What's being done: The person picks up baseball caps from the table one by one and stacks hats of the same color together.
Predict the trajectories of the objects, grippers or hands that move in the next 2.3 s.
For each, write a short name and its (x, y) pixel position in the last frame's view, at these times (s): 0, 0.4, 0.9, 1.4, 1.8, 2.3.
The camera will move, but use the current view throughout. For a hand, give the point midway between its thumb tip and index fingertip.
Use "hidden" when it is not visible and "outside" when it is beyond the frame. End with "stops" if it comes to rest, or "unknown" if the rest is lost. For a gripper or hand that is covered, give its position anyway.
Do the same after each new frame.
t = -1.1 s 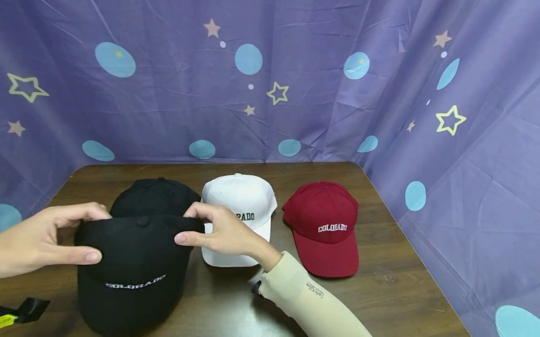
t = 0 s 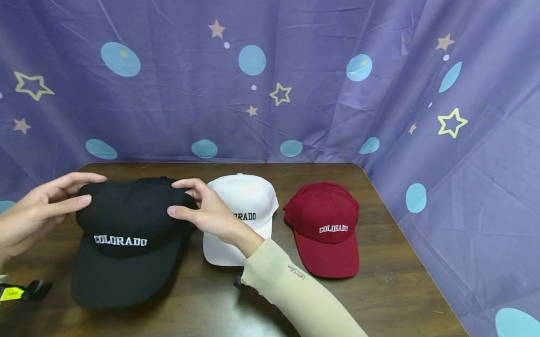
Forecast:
black Colorado baseball cap: (129, 238) (135, 233) (141, 238) (141, 239) (138, 237) (133, 235)
left hand: (92, 187) (102, 186) (112, 197) (114, 199) (111, 200) (102, 201)

